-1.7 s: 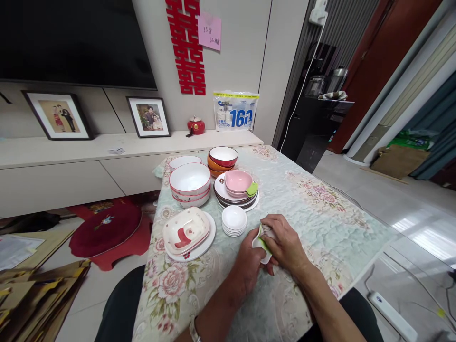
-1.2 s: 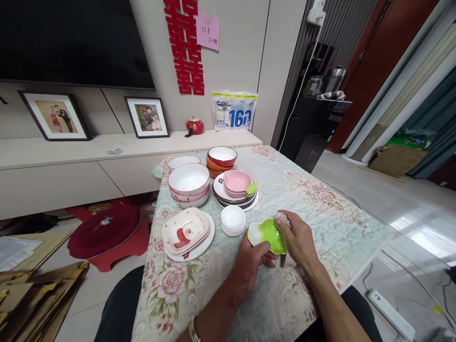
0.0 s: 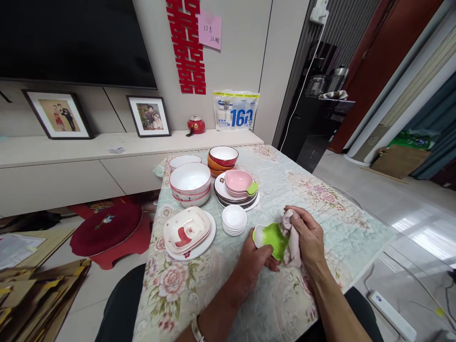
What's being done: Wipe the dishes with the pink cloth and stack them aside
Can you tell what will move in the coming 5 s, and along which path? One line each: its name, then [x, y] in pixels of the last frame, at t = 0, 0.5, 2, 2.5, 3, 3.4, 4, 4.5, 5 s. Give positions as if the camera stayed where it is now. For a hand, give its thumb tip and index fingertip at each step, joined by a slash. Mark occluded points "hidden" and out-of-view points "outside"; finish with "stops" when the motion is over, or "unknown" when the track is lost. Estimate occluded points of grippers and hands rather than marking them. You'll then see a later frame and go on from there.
green and white leaf-shaped dish: [271, 240] [265, 238] [268, 238] [273, 259] [270, 243] [270, 240] [270, 246] [270, 244] [269, 237]
pink cloth: [291, 239] [277, 231] [282, 241] [269, 230] [282, 237] [279, 235] [272, 232] [275, 228] [275, 229]
right hand: [291, 214]/[284, 209] [278, 223]/[271, 213] [277, 226]/[271, 221] [276, 233]/[267, 228] [279, 222]/[274, 218] [280, 224]/[277, 219] [276, 221]/[271, 215] [271, 226]/[269, 216] [269, 225]/[270, 226]

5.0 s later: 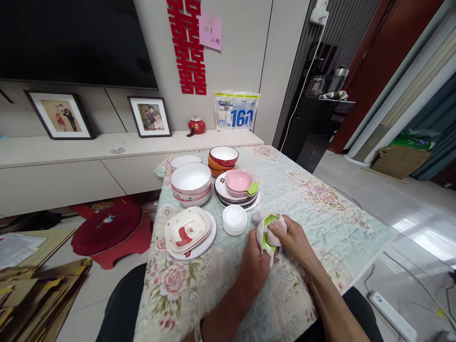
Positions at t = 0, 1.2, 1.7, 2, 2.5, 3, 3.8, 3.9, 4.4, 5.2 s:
green and white leaf-shaped dish: [269, 237] [265, 237] [267, 248] [266, 246] [264, 240] [258, 236] [258, 231] [259, 233] [266, 241] [258, 223]
pink cloth: [275, 230] [282, 231] [274, 227] [274, 221] [276, 225] [267, 232] [271, 240] [271, 239] [277, 229] [278, 232]
left hand: [273, 249]/[269, 237] [266, 240]/[263, 231] [267, 244]/[265, 233] [267, 248]/[263, 227] [272, 254]/[265, 226] [272, 261]/[267, 222] [267, 260]/[265, 221] [267, 260]/[265, 221] [270, 260]/[266, 224] [271, 236]/[259, 218]
right hand: [269, 225]/[270, 227] [276, 231]/[273, 230] [273, 231]/[270, 223] [278, 224]/[274, 217] [282, 221]/[282, 210] [268, 245]/[258, 245] [276, 248]/[257, 246] [279, 246]/[262, 248] [278, 225]/[277, 224] [273, 226]/[272, 221]

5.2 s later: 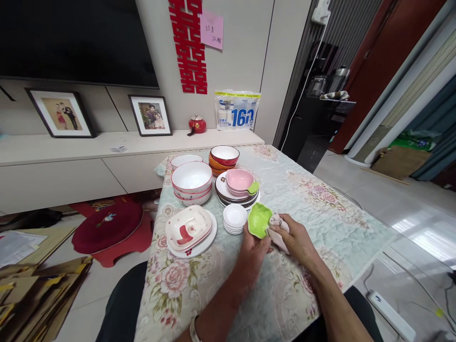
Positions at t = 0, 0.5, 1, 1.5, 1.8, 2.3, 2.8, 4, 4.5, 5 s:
green and white leaf-shaped dish: [259, 221] [260, 223] [270, 238] [272, 241] [273, 242] [271, 255] [276, 244] [275, 247] hidden hidden
pink cloth: [279, 231] [276, 239] [282, 239] [281, 232] [284, 225] [276, 241] [287, 225] [283, 231] [272, 240] [276, 238]
left hand: [272, 235]/[260, 216] [272, 241]/[256, 216] [277, 250]/[271, 228] [280, 261]/[271, 226] [272, 261]/[274, 233] [274, 262]/[280, 243] [268, 253]/[271, 234] [270, 254]/[274, 237] [276, 252]/[282, 240] [273, 247]/[267, 220]
right hand: [274, 225]/[273, 220] [270, 228]/[271, 229] [274, 227]/[272, 210] [274, 230]/[274, 219] [281, 220]/[283, 209] [272, 240]/[263, 218] [284, 219]/[285, 212] [279, 222]/[278, 219] [268, 228]/[266, 227] [278, 227]/[273, 223]

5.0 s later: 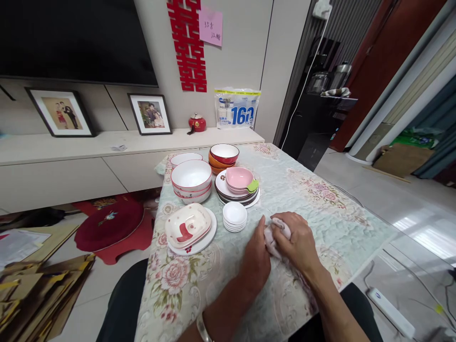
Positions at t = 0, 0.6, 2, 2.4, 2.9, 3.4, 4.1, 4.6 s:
green and white leaf-shaped dish: hidden hidden [278, 232] [274, 232] [271, 236] [269, 243] [260, 236] [259, 237]
pink cloth: [275, 236] [281, 231] hidden [289, 221] [285, 224] [283, 233] [286, 267] [297, 245]
left hand: [272, 244]/[266, 217] [280, 248]/[269, 218] [276, 250]/[272, 228] [274, 247]/[271, 231] [265, 236]/[267, 233] [268, 232]/[267, 230] [249, 223]/[250, 218] [250, 223]/[248, 217]
right hand: [276, 224]/[272, 221] [284, 230]/[277, 220] unknown

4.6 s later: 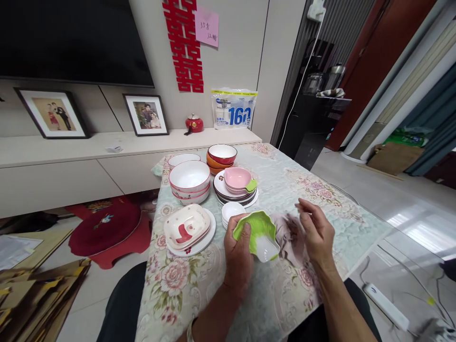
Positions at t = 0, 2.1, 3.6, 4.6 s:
green and white leaf-shaped dish: [259, 236] [356, 211] stops
pink cloth: [291, 238] [291, 238] [291, 238] [274, 239]
small white saucer: [233, 211] [233, 211] [254, 218] [264, 234]
left hand: [249, 222]/[247, 217] [275, 249]/[276, 239] [260, 228]/[270, 230] [260, 221]/[270, 218]
right hand: [298, 214]/[296, 202] [371, 214]/[372, 220] [259, 215]/[261, 217] [282, 232]/[270, 222]

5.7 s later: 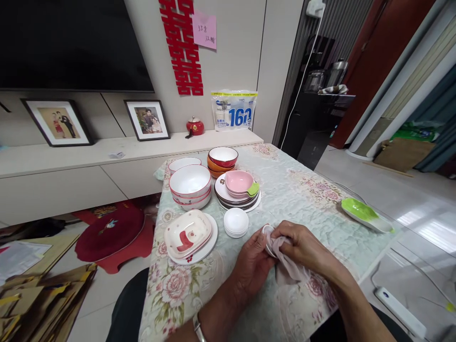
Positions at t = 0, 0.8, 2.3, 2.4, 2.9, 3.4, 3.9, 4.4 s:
pink cloth: [286, 261] [278, 256] [280, 251] [280, 247] [283, 249] [273, 246] stops
left hand: [267, 234]/[274, 230] [260, 228]/[274, 230] [270, 238]/[271, 222] [270, 237]/[273, 224] [275, 243]/[279, 228] [271, 243]/[270, 243] [272, 245]/[269, 250] [270, 244]/[267, 247]
right hand: [284, 244]/[270, 241] [276, 237]/[264, 234] [285, 235]/[274, 231] [285, 232]/[275, 227] [273, 235]/[268, 235] [279, 235]/[266, 234] [277, 235]/[270, 237] [275, 235]/[276, 243]

